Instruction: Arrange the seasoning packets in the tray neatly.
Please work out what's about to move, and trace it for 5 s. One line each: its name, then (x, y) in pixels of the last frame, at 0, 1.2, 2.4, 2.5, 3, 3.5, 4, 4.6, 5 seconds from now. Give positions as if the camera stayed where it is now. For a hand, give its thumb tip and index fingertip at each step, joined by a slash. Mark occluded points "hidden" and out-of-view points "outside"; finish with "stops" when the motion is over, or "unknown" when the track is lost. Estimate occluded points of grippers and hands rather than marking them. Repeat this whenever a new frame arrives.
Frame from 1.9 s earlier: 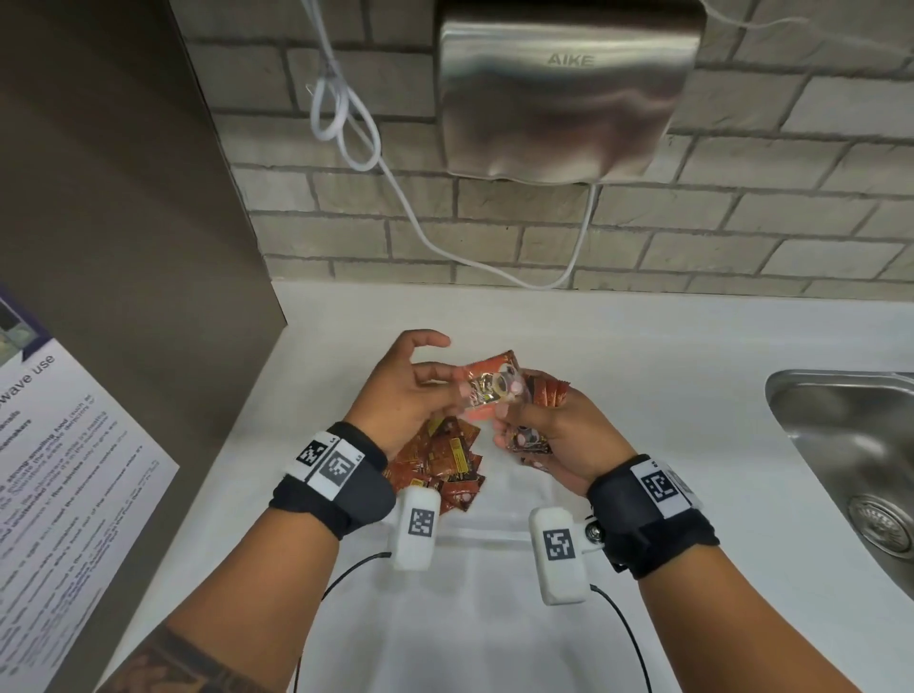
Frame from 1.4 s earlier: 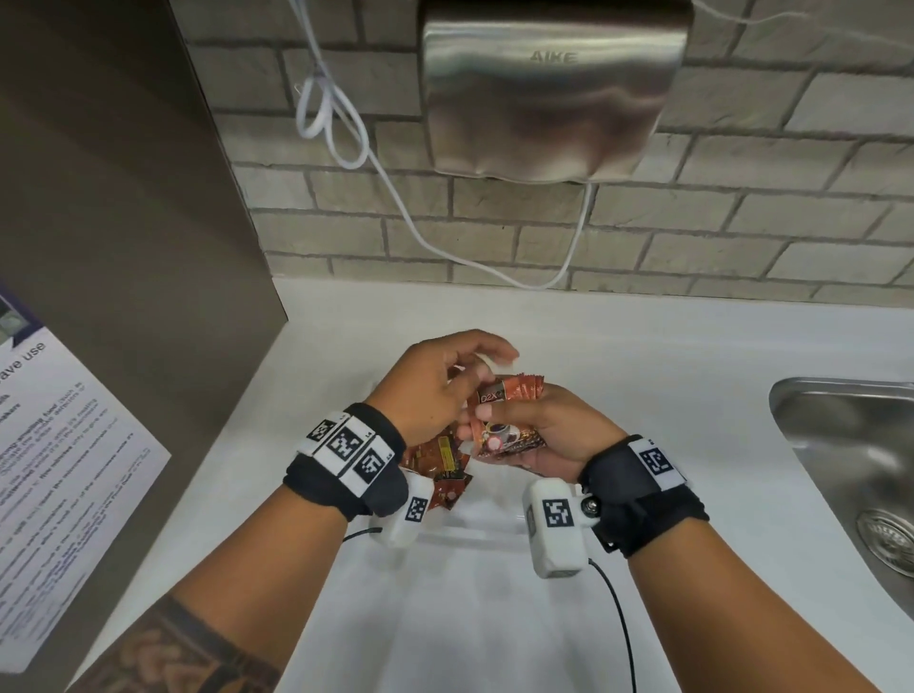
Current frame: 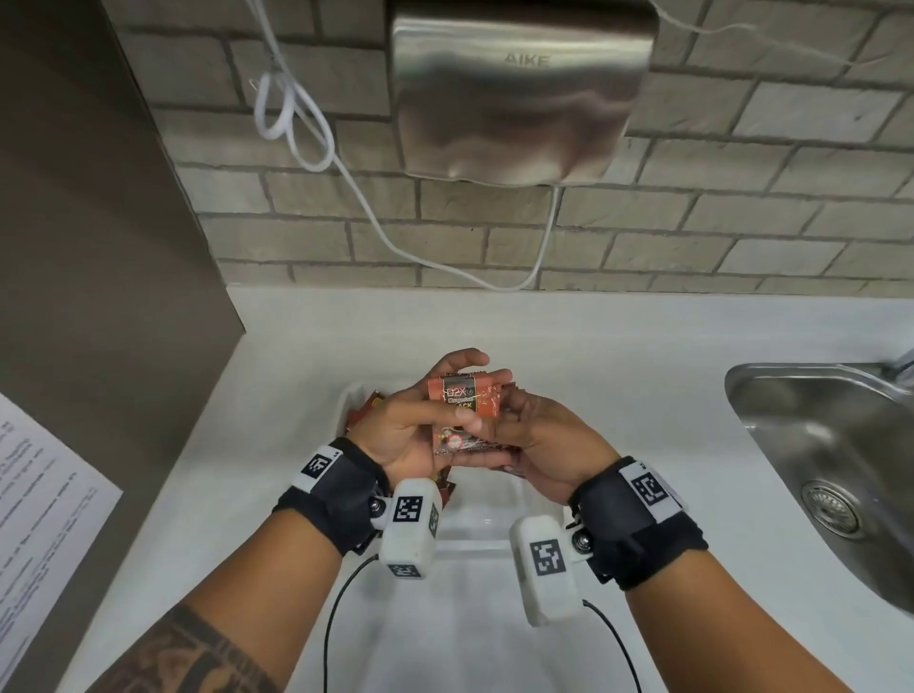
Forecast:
bunch of orange-and-black packets: (463, 413) (456, 417) (501, 493) (499, 493) (493, 498) (495, 490) (486, 452) (471, 461) (502, 504)
orange-and-black packet: hidden (499, 412) (529, 465) (529, 465) (527, 463) (528, 464) hidden hidden hidden
orange-and-black packet: hidden hidden hidden hidden hidden hidden (505, 428) (525, 455) (528, 469)
left hand: (479, 425)/(497, 365) (489, 446)/(486, 395) (499, 513)/(510, 493) (498, 511)/(515, 484) (503, 519)/(500, 492) (505, 515)/(507, 490) (516, 469)/(525, 441) (479, 483)/(472, 470) (511, 514)/(538, 481)
right hand: (460, 425)/(459, 402) (518, 394)/(519, 395) (541, 457)/(539, 447) (540, 456)/(538, 447) (551, 455)/(538, 456) (550, 450)/(545, 449) (526, 431)/(531, 421) (544, 440)/(545, 439) (542, 457)/(538, 462)

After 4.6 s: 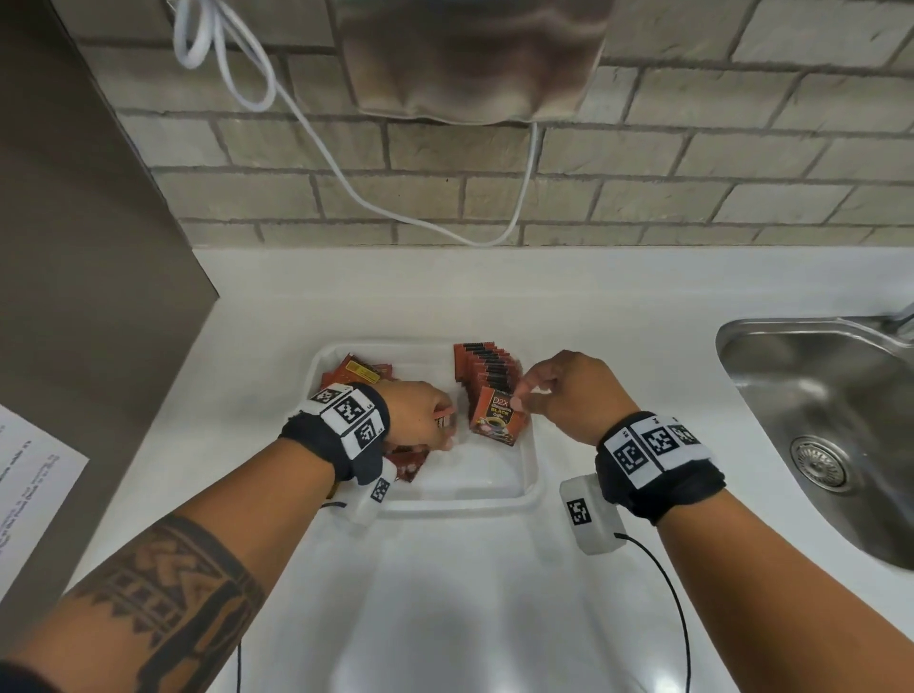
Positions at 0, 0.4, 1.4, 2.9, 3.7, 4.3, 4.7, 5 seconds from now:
bunch of orange-and-black packets: (444, 421) (476, 464) (476, 455) (482, 457) (474, 445) (476, 405) (467, 427) (485, 455)
orange-and-black packet: hidden hidden hidden hidden hidden (495, 383) (501, 428) (505, 429)
left hand: (452, 443)/(446, 430) (484, 474)/(515, 441) (469, 472)/(481, 461) (482, 477)/(484, 457) (479, 469)/(483, 466) (498, 421)/(507, 404) (482, 458)/(445, 456) (502, 472)/(474, 472)
right hand: (517, 398)/(519, 398) (517, 416)/(513, 421) (518, 413)/(511, 400) (527, 407)/(514, 409) (522, 404)/(518, 402) (507, 374)/(519, 375) (514, 411)/(520, 410) (513, 418)/(512, 416)

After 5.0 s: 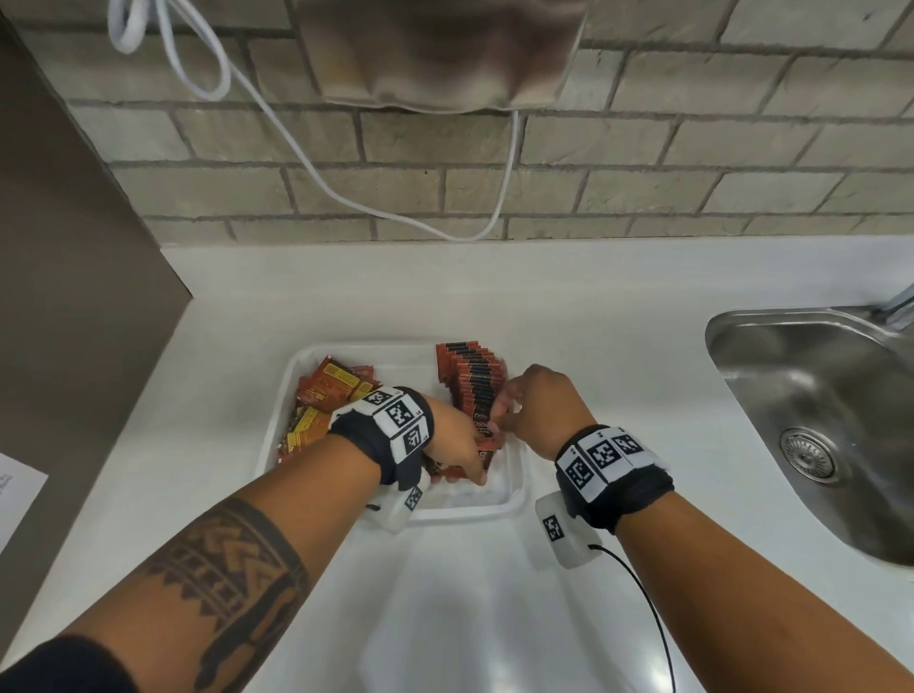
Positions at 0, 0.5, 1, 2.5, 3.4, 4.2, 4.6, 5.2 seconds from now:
bunch of orange-and-black packets: (468, 460) (465, 461) (459, 453) (436, 410) (461, 469) (443, 443) (446, 436) (461, 461)
orange-and-black packet: hidden hidden hidden (478, 404) (487, 436) hidden hidden hidden
orange-and-black packet: hidden hidden hidden hidden hidden (465, 420) (472, 403) (482, 444)
left hand: (486, 478)/(458, 477) (486, 479)/(457, 479) (454, 473)/(454, 472) (469, 442)/(446, 445) (496, 484)/(463, 480) (466, 457)/(484, 455) (479, 437)/(491, 436) (470, 486)/(447, 488)
right hand: (497, 421)/(495, 419) (494, 427)/(492, 416) (504, 409)/(505, 404) (508, 389)/(504, 395) (497, 428)/(496, 419) (480, 422)/(489, 417) (487, 387)/(490, 386) (485, 430)/(485, 430)

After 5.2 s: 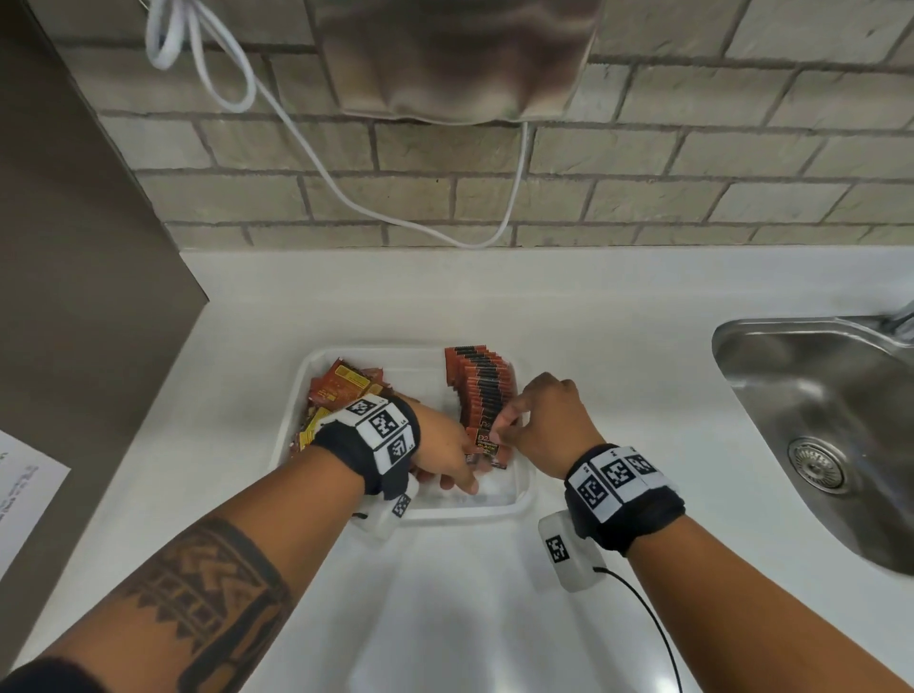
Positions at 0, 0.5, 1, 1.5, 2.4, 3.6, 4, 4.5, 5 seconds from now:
orange-and-black packet: hidden hidden hidden (483, 393) (495, 449) stops
left hand: (477, 487)/(455, 488) (493, 490)/(468, 486) (484, 489)/(481, 488) (492, 426)/(512, 421) (487, 481)/(488, 478) (491, 487)/(492, 474) (431, 423)/(441, 432) (308, 427)/(315, 404) (317, 470)/(333, 398)
right hand: (493, 432)/(493, 432) (497, 438)/(495, 424) (501, 436)/(500, 421) (497, 377)/(497, 387) (491, 436)/(497, 436) (499, 445)/(503, 432) (497, 426)/(502, 426) (384, 443)/(379, 450) (326, 481)/(357, 432)

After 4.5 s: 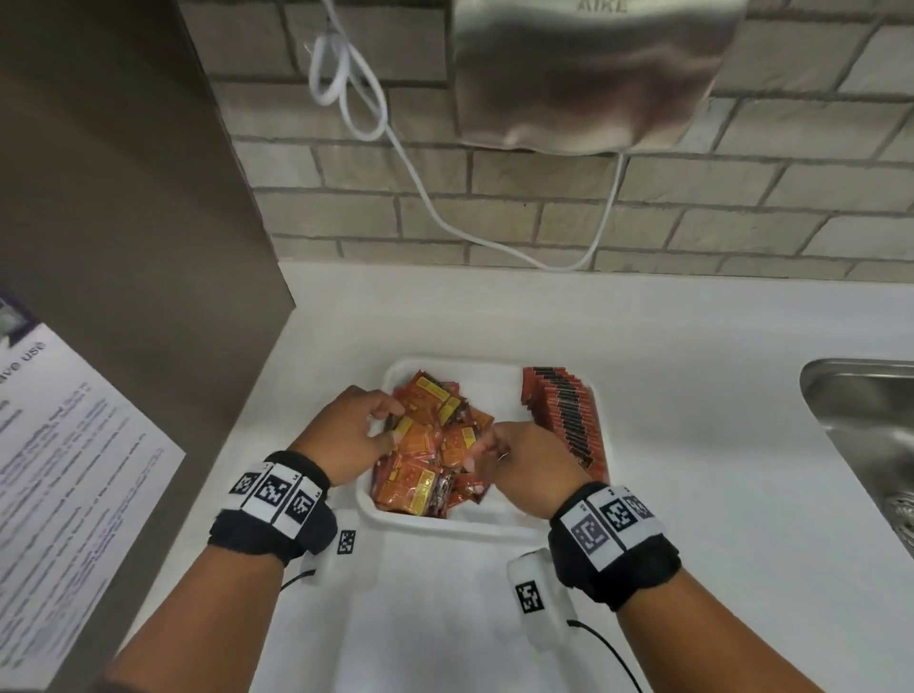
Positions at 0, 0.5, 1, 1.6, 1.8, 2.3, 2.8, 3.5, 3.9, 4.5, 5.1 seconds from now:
bunch of orange-and-yellow packets: (423, 457) (414, 450) (415, 460) (420, 476) (429, 470) (452, 469) (460, 463) (472, 451) (462, 443) (476, 469) (518, 503)
left hand: (399, 434)/(405, 412) (405, 477)/(420, 408) (404, 476)/(409, 427) (387, 441)/(390, 447) (383, 437)/(386, 441) (372, 414)/(376, 417) (378, 413)/(387, 402) (391, 456)/(417, 432) (469, 410)/(464, 392) (479, 471)/(493, 460) (524, 510)/(531, 505)
right hand: (474, 457)/(469, 463) (412, 488)/(440, 443) (419, 480)/(430, 461) (439, 486)/(458, 471) (449, 482)/(468, 469) (466, 468)/(483, 465) (478, 464)/(493, 460) (487, 452)/(505, 448) (478, 445)/(495, 440) (584, 457)/(594, 437) (591, 471)/(595, 461)

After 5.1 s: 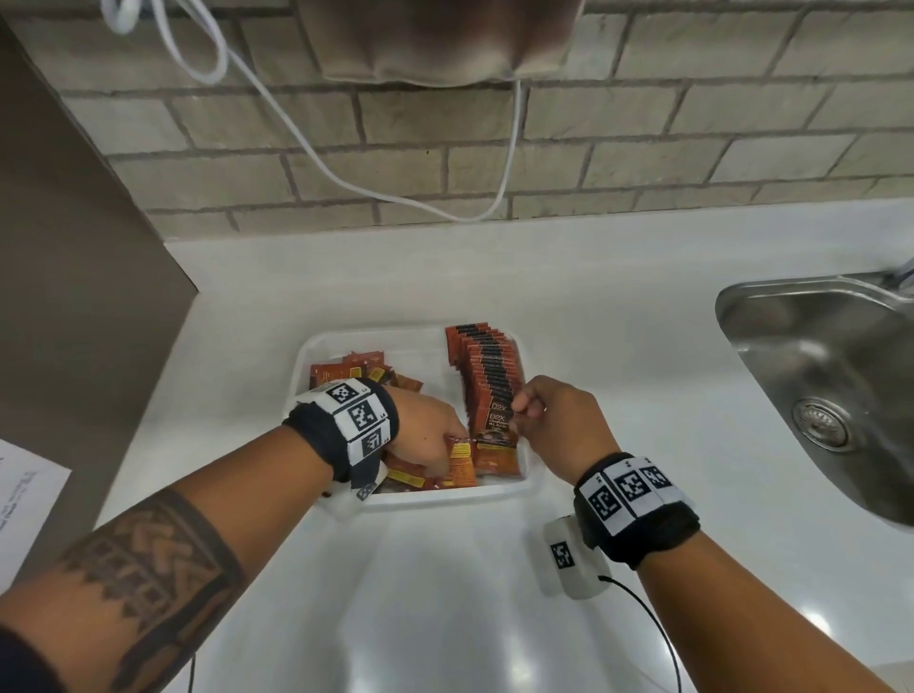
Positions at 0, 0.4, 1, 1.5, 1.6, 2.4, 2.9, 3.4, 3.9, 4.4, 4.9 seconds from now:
bunch of orange-and-yellow packets: (443, 466) (454, 463) (473, 462) (483, 458) (483, 457) (482, 458) (473, 452) (459, 442) (448, 437) (429, 425) (411, 387)
left hand: (448, 472)/(458, 465) (457, 470)/(479, 460) (474, 472)/(494, 459) (483, 469)/(499, 455) (481, 469)/(498, 453) (481, 471)/(496, 455) (476, 461)/(485, 456) (460, 445)/(461, 439) (450, 441)/(453, 437) (432, 429)/(433, 423) (414, 394)/(425, 384)
right hand: (515, 423)/(517, 413) (498, 413)/(515, 403) (528, 420)/(511, 409) (515, 415)/(517, 395) (514, 418)/(515, 396) (506, 422)/(525, 380) (503, 414)/(531, 376) (500, 421)/(534, 379) (508, 431)/(532, 379) (508, 445)/(532, 378) (502, 384)/(528, 350)

